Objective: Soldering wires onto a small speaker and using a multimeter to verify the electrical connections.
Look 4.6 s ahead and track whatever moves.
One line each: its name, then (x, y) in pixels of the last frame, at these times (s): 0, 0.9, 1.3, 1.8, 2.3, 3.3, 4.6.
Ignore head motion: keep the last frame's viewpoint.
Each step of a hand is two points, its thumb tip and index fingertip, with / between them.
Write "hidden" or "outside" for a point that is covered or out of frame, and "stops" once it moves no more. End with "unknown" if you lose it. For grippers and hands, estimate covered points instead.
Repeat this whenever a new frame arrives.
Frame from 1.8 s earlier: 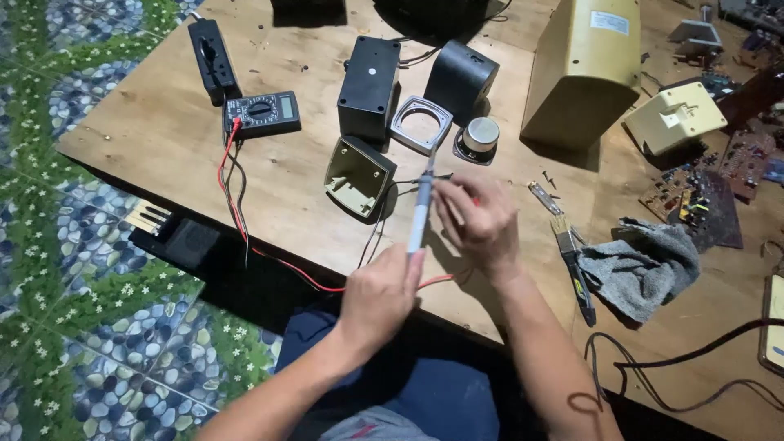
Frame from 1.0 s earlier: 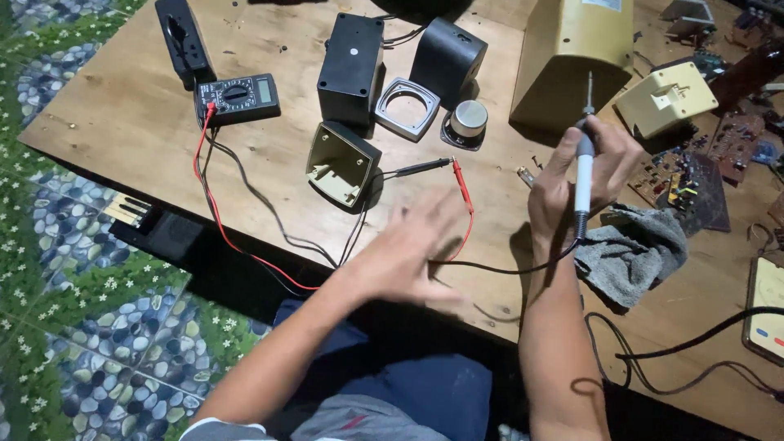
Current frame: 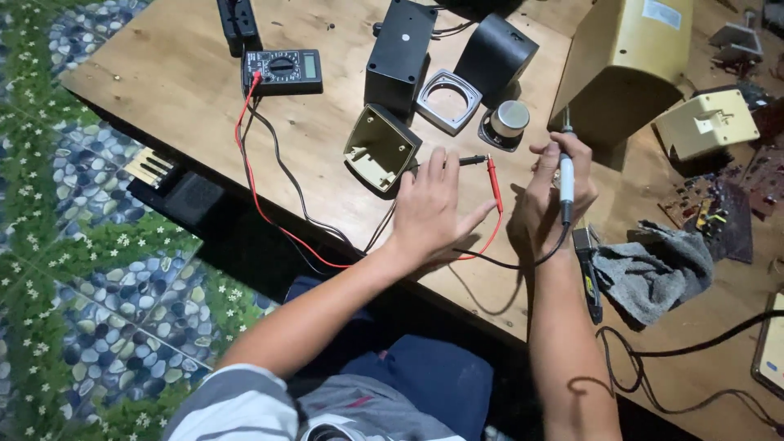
white-handled soldering iron: (567, 169) (562, 170) (548, 174) (536, 175) (567, 189) (543, 192) (544, 192)
red and black multimeter probes: (483, 169) (328, 160) (92, 93) (269, 97) (295, 129) stops
left hand: (494, 202)/(455, 153) (331, 148)/(327, 153) (113, 28)/(122, 34) (268, 70)/(235, 56) (442, 173)/(428, 181) (476, 140)/(483, 125) (484, 144)/(487, 140)
right hand: (557, 142)/(551, 135) (558, 144)/(554, 136) (540, 150)/(542, 144) (525, 151)/(528, 141) (568, 164)/(535, 140) (540, 172)/(539, 169) (540, 172)/(539, 170)

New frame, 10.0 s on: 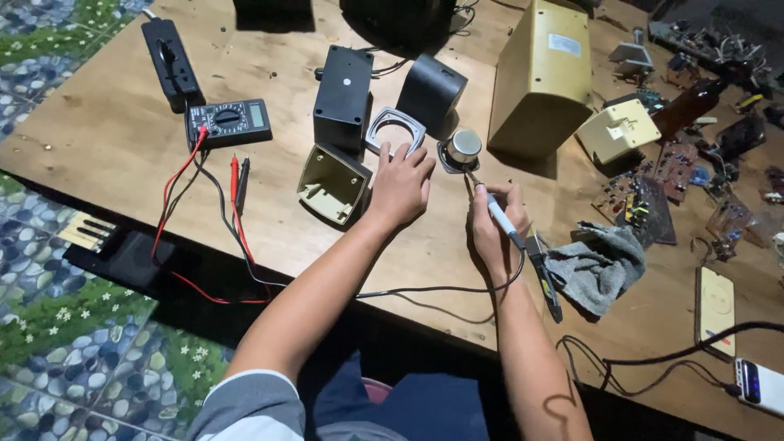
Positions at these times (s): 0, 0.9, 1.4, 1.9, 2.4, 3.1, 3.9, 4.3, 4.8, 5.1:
left hand: (424, 176)/(434, 162) (427, 178)/(436, 165) (424, 178)/(435, 165) (424, 177)/(434, 164) (424, 177)/(436, 164) (435, 184)/(449, 156) (443, 186)/(470, 142) stops

